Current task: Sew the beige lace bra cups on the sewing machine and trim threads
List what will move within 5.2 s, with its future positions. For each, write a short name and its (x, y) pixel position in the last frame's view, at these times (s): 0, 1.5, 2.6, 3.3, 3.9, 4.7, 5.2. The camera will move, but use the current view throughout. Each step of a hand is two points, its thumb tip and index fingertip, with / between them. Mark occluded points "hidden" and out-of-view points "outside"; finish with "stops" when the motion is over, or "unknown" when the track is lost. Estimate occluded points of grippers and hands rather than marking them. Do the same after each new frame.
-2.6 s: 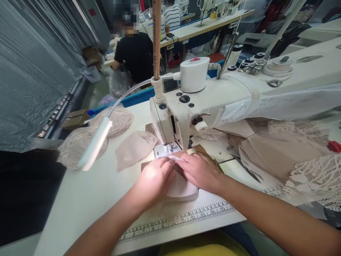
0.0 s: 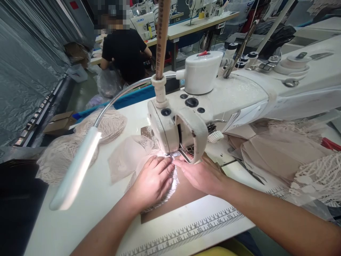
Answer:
beige lace bra cup: (166, 185) (165, 184) (156, 171) (157, 173) (161, 178) (157, 172) (159, 174)
left hand: (171, 179)/(176, 166) (168, 173)/(173, 166) (157, 166)/(155, 160) (159, 165)/(158, 161) (161, 171)/(166, 165) (167, 173)/(173, 162) (165, 170)/(171, 165)
right hand: (186, 165)/(175, 163) (189, 165)/(177, 165) (180, 173)/(177, 169) (178, 173)/(174, 167) (178, 173)/(177, 169) (183, 166)/(174, 161) (184, 166)/(177, 165)

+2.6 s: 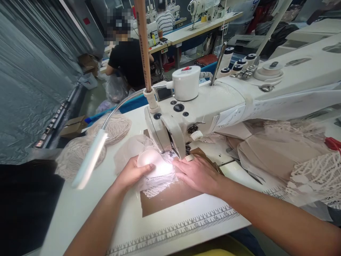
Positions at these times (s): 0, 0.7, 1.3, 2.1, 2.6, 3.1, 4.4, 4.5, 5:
beige lace bra cup: (156, 169) (158, 171) (161, 176) (158, 170) (160, 172) (159, 174) (158, 167) (158, 167) (155, 163)
left hand: (156, 164)/(156, 159) (159, 163)/(159, 160) (161, 168)/(166, 163) (166, 172)/(173, 162) (165, 169)/(171, 164) (165, 165)/(169, 161) (169, 171)/(170, 165) (169, 171)/(168, 165) (171, 173)/(171, 162)
right hand: (179, 171)/(176, 168) (177, 172)/(174, 166) (177, 172)/(176, 168) (182, 165)/(174, 160) (182, 165)/(176, 165) (182, 164)/(174, 162) (182, 165)/(174, 162) (183, 165)/(175, 163) (185, 172)/(175, 170)

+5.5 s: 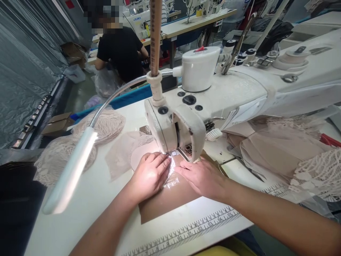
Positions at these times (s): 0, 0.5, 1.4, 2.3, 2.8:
beige lace bra cup: (152, 159) (149, 153) (144, 152) (142, 150) (159, 170)
left hand: (168, 170)/(172, 162) (163, 165)/(169, 164) (159, 164)/(162, 162) (162, 163)/(162, 160) (172, 179)/(172, 166)
right hand: (187, 172)/(176, 170) (184, 165)/(172, 160) (180, 163)/(172, 161) stops

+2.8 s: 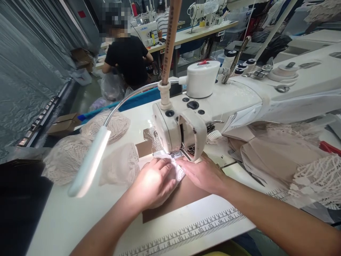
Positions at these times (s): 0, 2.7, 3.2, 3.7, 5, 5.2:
beige lace bra cup: (162, 171) (164, 160) (165, 163) (166, 167) (158, 163) (157, 163)
right hand: (184, 165)/(176, 164) (169, 174)/(163, 168) (170, 181)/(166, 176) (186, 206)/(179, 197) (195, 184)/(187, 184) (195, 184)/(187, 184)

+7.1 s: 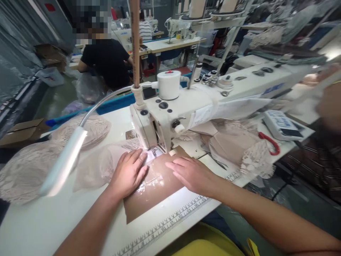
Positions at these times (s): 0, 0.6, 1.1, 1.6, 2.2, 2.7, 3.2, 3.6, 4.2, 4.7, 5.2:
beige lace bra cup: (123, 156) (130, 160) (143, 195) (145, 201) (149, 210) (150, 208) (154, 212) (154, 213) (159, 207) (161, 210) (162, 210)
black thread snips: (218, 163) (204, 154) (197, 187) (184, 171) (177, 169) (160, 173) (160, 177) (157, 177) (163, 170) (160, 171) (166, 174)
left hand: (145, 166)/(147, 154) (137, 171)/(141, 172) (136, 179)/(134, 159) (140, 178)/(137, 178) (150, 182)/(149, 181) (149, 181)/(154, 176) (154, 184)/(158, 179) (154, 185)/(157, 187) (144, 190)/(143, 188) (148, 192)/(149, 185) (134, 193)/(130, 196)
right hand: (177, 172)/(168, 165) (212, 159)/(201, 153) (205, 186)/(194, 188) (195, 176)/(187, 170) (181, 169)/(173, 168) (159, 176)/(150, 172) (158, 182)/(155, 178) (156, 178)/(155, 179) (159, 173)/(162, 176) (158, 177)/(158, 172) (161, 176)/(160, 180)

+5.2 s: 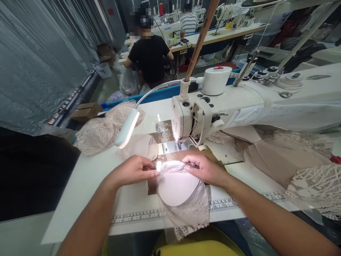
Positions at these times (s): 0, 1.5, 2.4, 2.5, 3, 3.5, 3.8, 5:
beige lace bra cup: (181, 193) (180, 196) (182, 200) (182, 200) (180, 197) (218, 209) stops
beige lace bra cup: (140, 148) (140, 148) (140, 148) (140, 148) (149, 149) (161, 182) (167, 190) (165, 183)
black thread snips: (191, 165) (188, 167) (185, 169) (183, 166) (184, 182) (204, 177) (183, 160) (183, 160)
left hand: (159, 172)/(154, 174) (182, 171)/(184, 171) (182, 173)/(180, 181) (182, 172)/(180, 180) (156, 147)/(157, 138) (161, 152)/(161, 153) (168, 160)/(171, 154) (163, 164)/(160, 166)
right hand: (185, 167)/(183, 170) (185, 171)/(179, 168) (182, 170)/(179, 170) (183, 166)/(180, 167) (184, 176)/(179, 178) (205, 179)/(204, 184) (176, 164)/(178, 163) (176, 164)/(177, 165)

